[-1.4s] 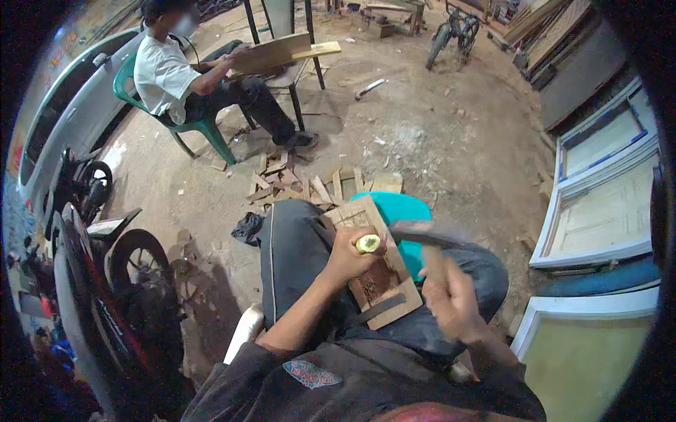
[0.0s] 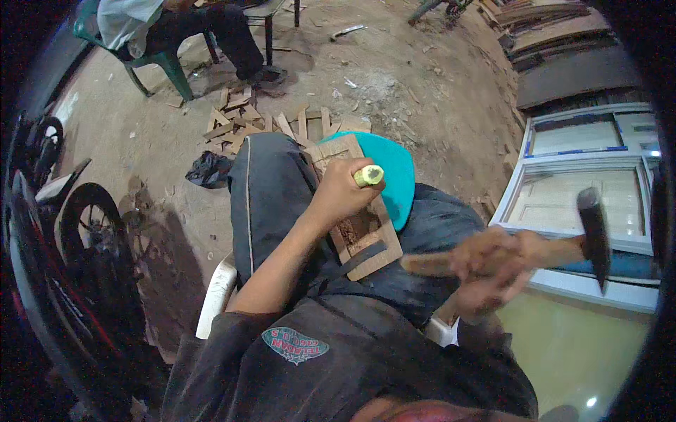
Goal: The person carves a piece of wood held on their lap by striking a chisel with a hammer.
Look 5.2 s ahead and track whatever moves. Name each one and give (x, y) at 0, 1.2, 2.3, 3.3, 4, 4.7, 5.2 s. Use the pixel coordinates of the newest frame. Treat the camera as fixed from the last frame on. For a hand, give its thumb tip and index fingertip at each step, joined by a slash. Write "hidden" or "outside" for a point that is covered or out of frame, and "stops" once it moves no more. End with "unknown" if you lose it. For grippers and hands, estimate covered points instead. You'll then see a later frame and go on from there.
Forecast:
hammer with wooden handle: (544, 253) (423, 191) (464, 183) (459, 190) (454, 174) (409, 188) (383, 186)
chisel with yellow-green handle: (364, 178) (370, 157) (357, 152) (376, 165) (358, 166) (373, 183) (353, 160)
left hand: (380, 183)/(374, 179) (383, 167)/(371, 168) (379, 159)/(369, 166) (389, 177)/(380, 178) (378, 172)/(368, 175) (399, 196)/(393, 180) (380, 161)/(370, 172)
right hand: (469, 262)/(461, 257) (435, 213)/(436, 209) (460, 197)/(447, 205) (466, 198)/(452, 202) (448, 180)/(438, 183) (417, 185)/(398, 190) (494, 153)/(496, 132)

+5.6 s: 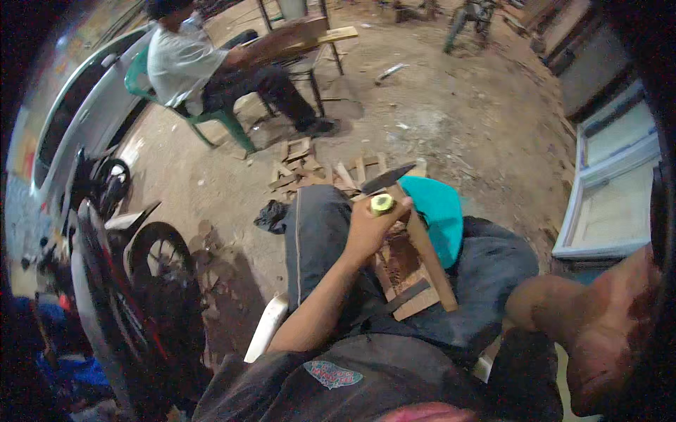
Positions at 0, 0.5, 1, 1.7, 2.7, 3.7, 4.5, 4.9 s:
hammer with wooden handle: (416, 227) (414, 232) (454, 212) (462, 216) (466, 218) (463, 218) (475, 206) (565, 180)
chisel with yellow-green handle: (380, 206) (382, 208) (350, 197) (362, 192) (352, 192) (355, 195) (384, 204) (383, 209)
left hand: (407, 202)/(401, 210) (408, 207)/(401, 215) (368, 192)/(370, 184) (378, 188)/(366, 180) (368, 183)/(354, 177) (374, 191)/(361, 182) (405, 206)/(401, 209) (404, 215)/(399, 216)

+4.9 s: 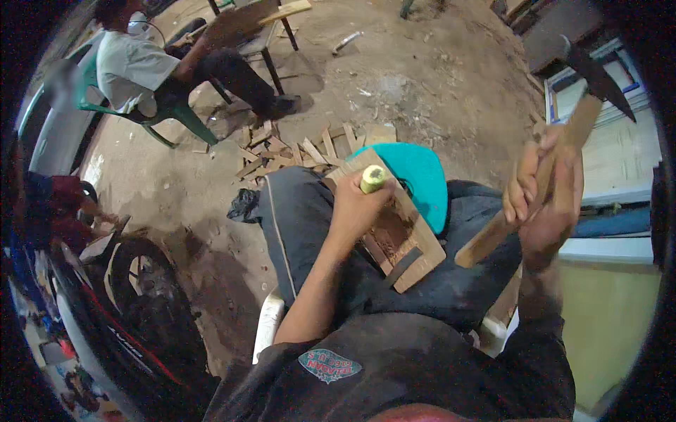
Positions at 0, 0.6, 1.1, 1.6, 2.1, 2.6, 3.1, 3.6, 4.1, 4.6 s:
hammer with wooden handle: (565, 142) (420, 198) (544, 135) (610, 241) (611, 219) (446, 215) (454, 242) (479, 234) stops
chisel with yellow-green handle: (371, 181) (374, 186) (366, 188) (377, 198) (387, 189) (397, 192) (350, 175) (346, 174) (351, 179) (348, 171)
left hand: (393, 185)/(388, 186) (393, 190)/(387, 187) (389, 189)/(383, 191) (394, 192)/(389, 192) (403, 197)/(399, 193) (411, 198)/(405, 198) (378, 161)/(372, 177) (369, 160)/(363, 174) (369, 164)/(365, 176) (368, 156)/(364, 170)
right hand: (536, 160)/(506, 154) (432, 207)/(438, 201) (525, 164)/(501, 176) (643, 212)/(620, 181) (615, 213)/(589, 191) (528, 212)/(513, 215) (453, 247)/(444, 240) (474, 244)/(468, 247) (471, 246)/(460, 245) (473, 247)/(462, 248)

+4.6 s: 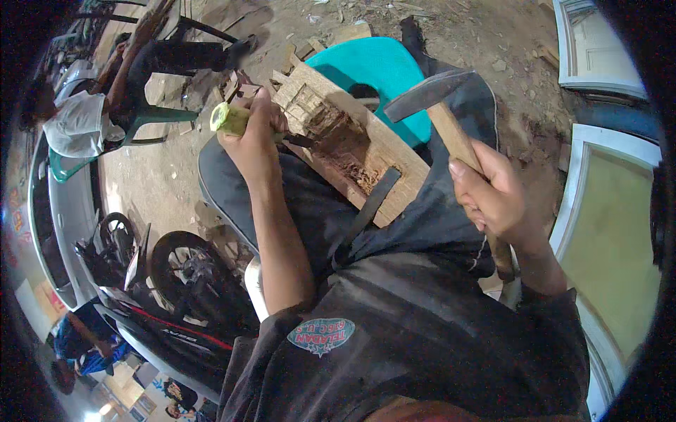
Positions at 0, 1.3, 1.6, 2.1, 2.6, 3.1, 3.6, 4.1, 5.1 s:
hammer with wooden handle: (456, 142) (317, 94) (422, 25) (355, 62) hidden hidden (292, 167) (332, 114) (380, 65)
chisel with yellow-green handle: (245, 123) (289, 98) (301, 101) (302, 110) (299, 110) (288, 119) (289, 124) (285, 125) (224, 155)
left hand: (263, 93)/(266, 110) (304, 97)/(300, 98) (316, 105)/(309, 105) (313, 112)/(306, 112) (315, 113)/(306, 109) (306, 120)/(302, 118) (307, 124)/(300, 119) (300, 125)/(296, 121) (205, 141)/(223, 143)
right hand: (453, 166)/(442, 165) (326, 97)/(348, 70) outside/(406, 20) (358, 82)/(406, 108) unknown

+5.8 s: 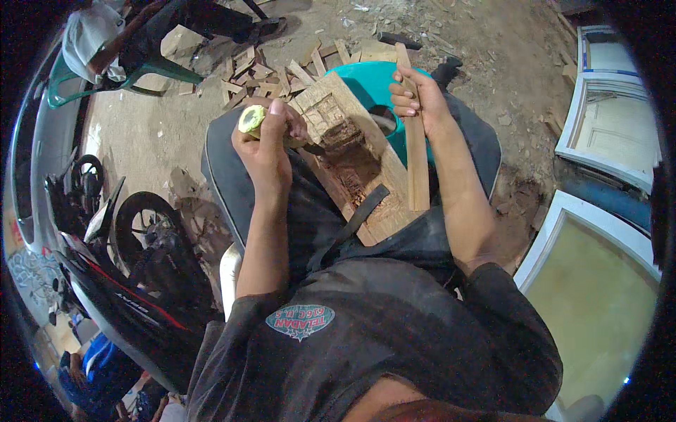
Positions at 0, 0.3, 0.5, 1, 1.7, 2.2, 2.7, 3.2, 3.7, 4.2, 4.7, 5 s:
hammer with wooden handle: (410, 100) (409, 102) (404, 91) (403, 83) (295, 117) (338, 109) (353, 99) (380, 104) (393, 153) (369, 160) (378, 169) (400, 168)
chisel with yellow-green handle: (266, 127) (284, 114) (286, 105) (313, 126) (296, 137) (304, 146) (316, 134) (355, 124) (324, 141) (320, 150) stops
left hand: (275, 103)/(284, 115) (305, 99)/(308, 108) (313, 89)/(311, 104) (342, 114)/(331, 128) (332, 143)/(327, 127) unknown
right hand: (403, 66)/(403, 78) (402, 66)/(399, 77) (400, 66)/(388, 75) (431, 112)/(420, 111) (288, 145)/(312, 125) (308, 135)/(345, 123) (345, 121)/(358, 105) (356, 128)/(368, 110) (394, 173)/(388, 132) (381, 191)/(381, 139) (382, 199)/(372, 153) (427, 217)/(432, 193)

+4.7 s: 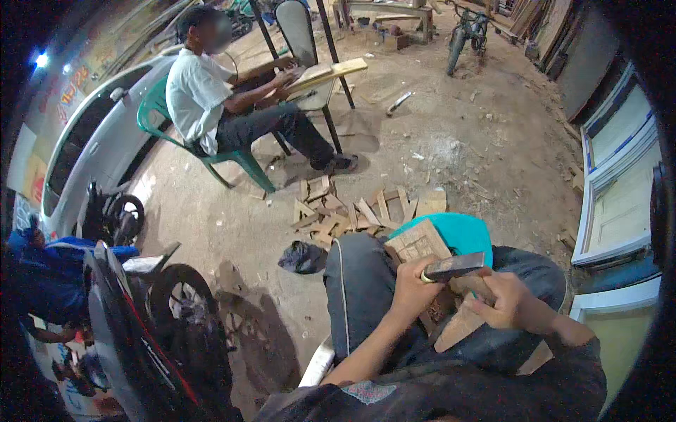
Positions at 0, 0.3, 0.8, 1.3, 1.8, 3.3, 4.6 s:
hammer with wooden handle: (473, 285) (476, 288) (547, 248) (485, 277) (486, 278) (484, 285) (482, 261)
left hand: (446, 273)/(443, 269) (443, 276)/(440, 269) (453, 262)/(442, 270) (453, 256)/(443, 265) (448, 263)/(442, 261) (449, 268)/(440, 268) (472, 249)/(453, 257)
right hand: (475, 303)/(469, 275) (493, 317)/(495, 302) (528, 291)/(531, 282) (510, 304)/(516, 297) (500, 315)/(505, 309) (487, 312)/(489, 307) (479, 250)/(471, 259)

